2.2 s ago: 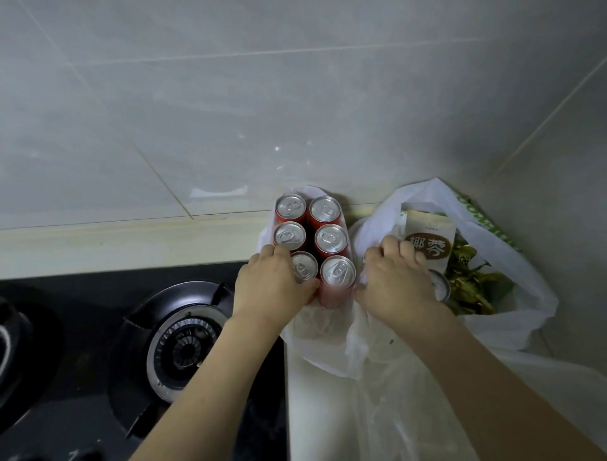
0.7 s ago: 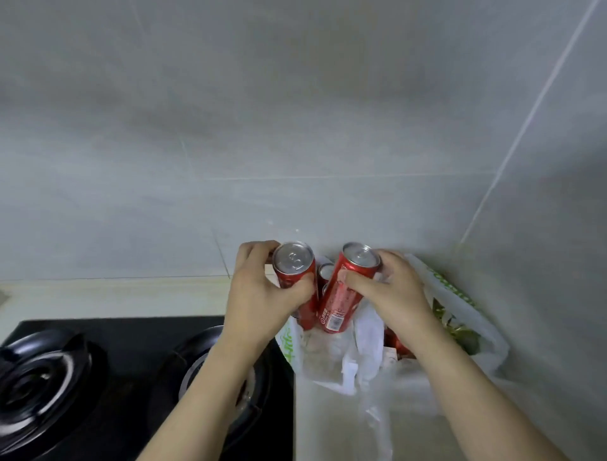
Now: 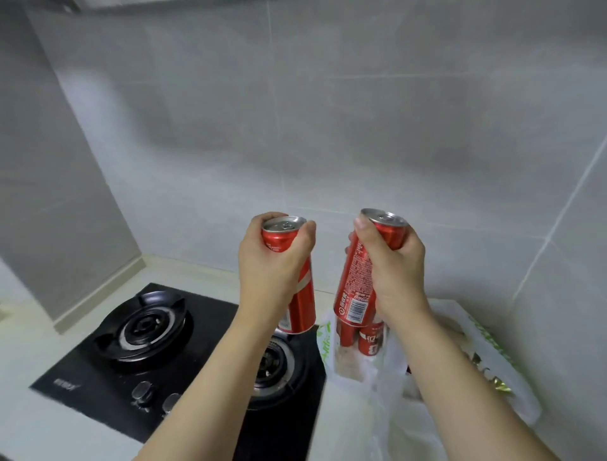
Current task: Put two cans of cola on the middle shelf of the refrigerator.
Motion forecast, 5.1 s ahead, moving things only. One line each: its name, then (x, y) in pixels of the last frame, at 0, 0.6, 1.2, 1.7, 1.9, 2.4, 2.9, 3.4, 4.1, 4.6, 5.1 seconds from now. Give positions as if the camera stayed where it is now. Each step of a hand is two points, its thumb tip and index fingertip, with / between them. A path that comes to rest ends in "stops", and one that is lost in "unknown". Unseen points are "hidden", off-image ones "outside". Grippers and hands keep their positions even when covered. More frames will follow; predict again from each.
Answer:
red cola can: (291, 276) (85, 347) outside hidden hidden hidden hidden hidden hidden hidden hidden
red cola can: (369, 269) (201, 314) outside hidden hidden hidden hidden hidden hidden hidden hidden
left hand: (311, 222)/(293, 215) (108, 269)/(76, 262) outside unknown
right hand: (352, 217)/(361, 218) (161, 258)/(178, 254) outside unknown

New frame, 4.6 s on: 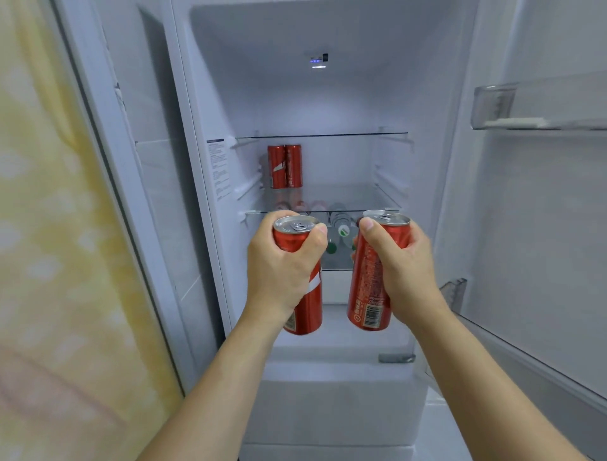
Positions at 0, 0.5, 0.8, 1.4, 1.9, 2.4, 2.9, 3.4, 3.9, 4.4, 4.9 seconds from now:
red cola can: (300, 276) (292, 214) (287, 193) (294, 176) (295, 173) (301, 171) (306, 168) stops
red cola can: (377, 272) (345, 214) (337, 192) (331, 176) (330, 175) (330, 172) (333, 171) (331, 170) stops
left hand: (323, 225)/(307, 220) (307, 180)/(298, 177) (297, 161)/(288, 158) (304, 151)/(297, 149) (305, 149)/(294, 149) (312, 147)/(300, 150) (314, 148)/(304, 145) (317, 166)/(300, 151) (310, 176)/(307, 154) (314, 182)/(316, 166) (315, 182)/(316, 166)
right hand: (359, 220)/(364, 219) (333, 174)/(341, 177) (329, 155)/(337, 160) (321, 149)/(328, 150) (323, 149)/(330, 154) (325, 146)/(331, 154) (328, 146)/(334, 148) (328, 153)/(334, 154) (329, 166)/(335, 157) (329, 169)/(337, 162) (328, 169)/(338, 161)

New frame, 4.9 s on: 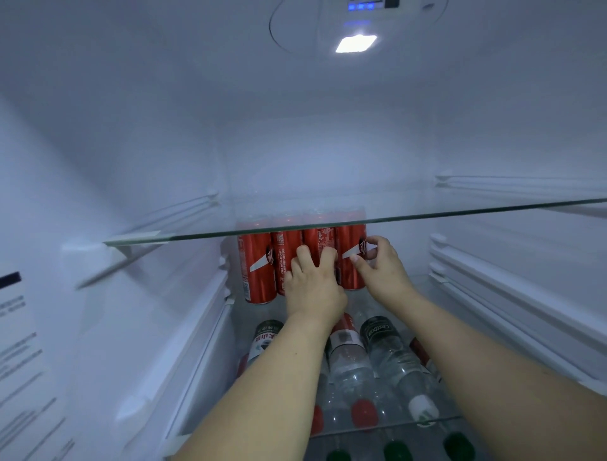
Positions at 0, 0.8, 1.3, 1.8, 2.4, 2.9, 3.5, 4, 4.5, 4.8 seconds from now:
red cola can: (321, 251) (334, 262) (334, 262) (334, 262) (334, 262) hidden hidden hidden hidden hidden
red cola can: (352, 253) (368, 257) (368, 257) (368, 257) (368, 257) hidden hidden hidden hidden hidden
left hand: (332, 283)/(330, 250) (320, 359)/(296, 311) outside/(250, 409) outside unknown
right hand: (353, 254)/(367, 236) (373, 356)/(369, 297) (396, 458)/(373, 357) outside/(318, 440) unknown

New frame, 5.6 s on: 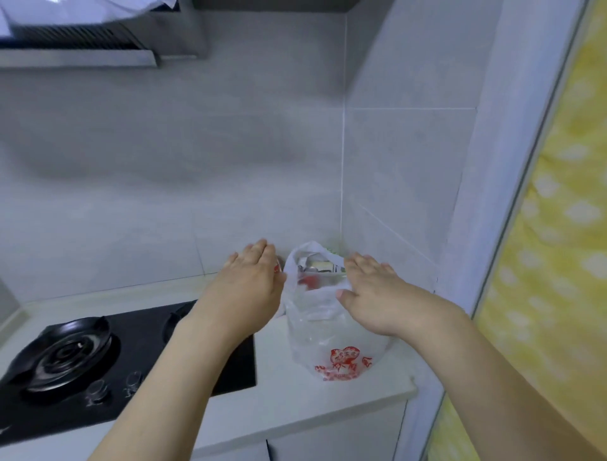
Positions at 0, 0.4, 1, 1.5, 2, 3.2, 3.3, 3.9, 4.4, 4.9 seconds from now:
red cola can: (254, 276) (254, 276) (254, 276) (254, 276) (256, 271) (246, 228) (240, 211) (227, 200) (196, 208) (105, 245)
red cola can: (271, 274) (271, 274) (271, 274) (271, 274) (271, 270) (270, 225) (269, 209) (268, 192) (242, 199) (167, 222)
left hand: (280, 265)/(271, 237) (259, 247)/(249, 226) (238, 232)/(231, 219) (243, 247)/(238, 238) (257, 266)/(250, 255) (250, 221)/(241, 216) (246, 204)/(234, 195) (232, 173)/(222, 171) (201, 178)/(188, 176) (111, 203)/(88, 203)
right hand: (338, 285)/(344, 251) (300, 260)/(303, 238) (274, 242)/(277, 227) (267, 246)/(269, 239) (269, 266)/(275, 259) (264, 219)/(275, 215) (263, 199)/(273, 196) (255, 169)/(260, 171) (224, 177)/(229, 177) (141, 193)/(142, 198)

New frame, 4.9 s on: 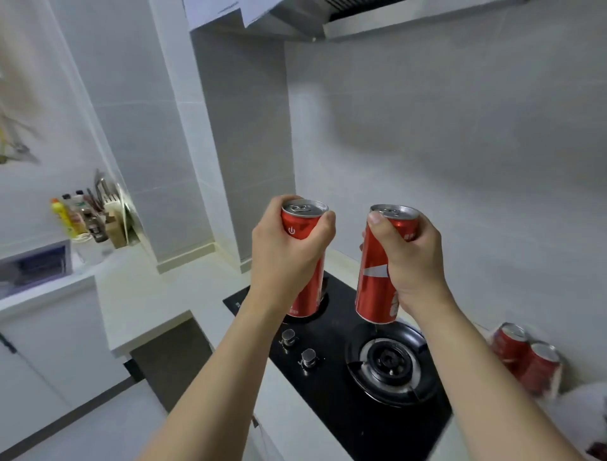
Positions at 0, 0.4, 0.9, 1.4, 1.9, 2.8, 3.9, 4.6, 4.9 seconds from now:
red cola can: (304, 259) (166, 279) outside outside hidden hidden hidden hidden hidden
red cola can: (385, 265) (253, 270) (106, 292) outside outside hidden hidden hidden hidden
left hand: (330, 213)/(312, 203) (187, 228)/(164, 218) (3, 264)/outside outside unknown
right hand: (370, 213)/(373, 215) (220, 222)/(238, 222) (43, 252)/(79, 248) outside unknown

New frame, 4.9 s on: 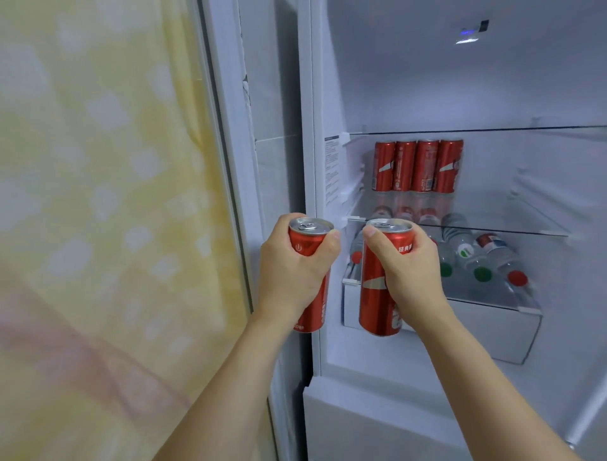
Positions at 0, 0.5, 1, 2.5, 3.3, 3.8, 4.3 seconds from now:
red cola can: (309, 276) (359, 238) (407, 194) (456, 175) (462, 171) (468, 170) (470, 169)
red cola can: (385, 278) (420, 242) (466, 199) (503, 176) (502, 172) stops
left hand: (336, 228)/(315, 220) (381, 201)/(366, 197) (426, 157)/(416, 153) (468, 141)/(459, 148) (475, 161)/(455, 153) (474, 167)/(453, 147) (471, 175)/(461, 156)
right hand: (366, 227)/(373, 223) (407, 201)/(415, 201) (457, 159)/(467, 162) (495, 143)/(512, 146) (496, 152)/(508, 153) (494, 160)/(512, 151) (498, 163)/(521, 153)

